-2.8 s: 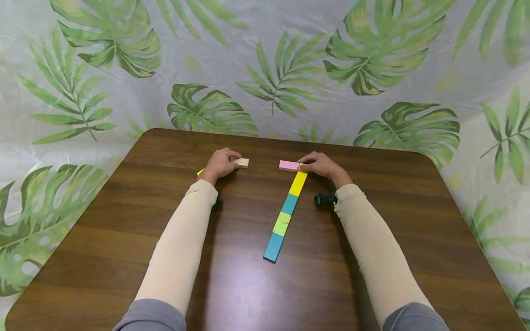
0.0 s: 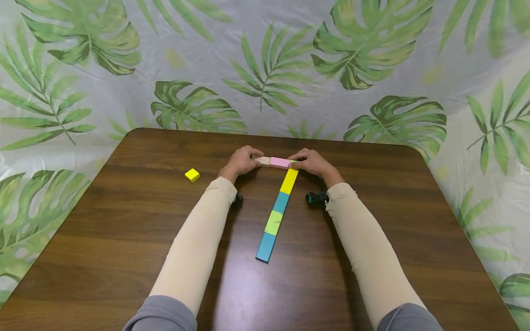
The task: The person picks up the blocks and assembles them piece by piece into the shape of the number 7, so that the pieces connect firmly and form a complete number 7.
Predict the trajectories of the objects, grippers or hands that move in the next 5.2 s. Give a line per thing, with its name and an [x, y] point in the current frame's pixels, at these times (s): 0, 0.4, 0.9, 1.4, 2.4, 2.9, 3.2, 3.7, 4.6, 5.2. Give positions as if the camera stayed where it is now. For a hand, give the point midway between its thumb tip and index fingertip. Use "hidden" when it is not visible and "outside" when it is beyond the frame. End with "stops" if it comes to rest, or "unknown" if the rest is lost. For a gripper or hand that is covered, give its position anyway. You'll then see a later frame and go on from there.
small yellow square block: [192, 175] [192, 175] [193, 175] [194, 175] [195, 173] [196, 172] [201, 167] [209, 161] [238, 157] [247, 158]
left hand: [266, 159] [265, 159] [232, 162] [198, 170] [200, 172] [201, 170] [206, 165] [213, 160] [241, 156] [250, 157]

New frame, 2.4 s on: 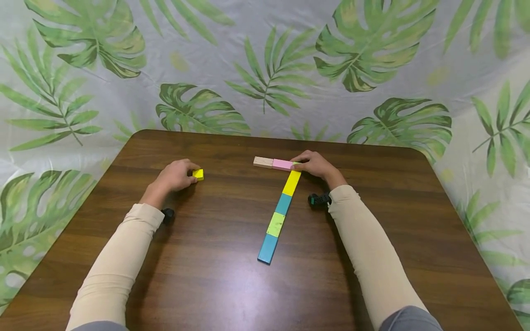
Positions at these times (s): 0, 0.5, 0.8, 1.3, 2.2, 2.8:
small yellow square block: [198, 175] [199, 173] [204, 169] [212, 163] [241, 159] [250, 160]
left hand: [203, 173] [204, 171] [209, 167] [217, 161] [244, 158] [253, 159]

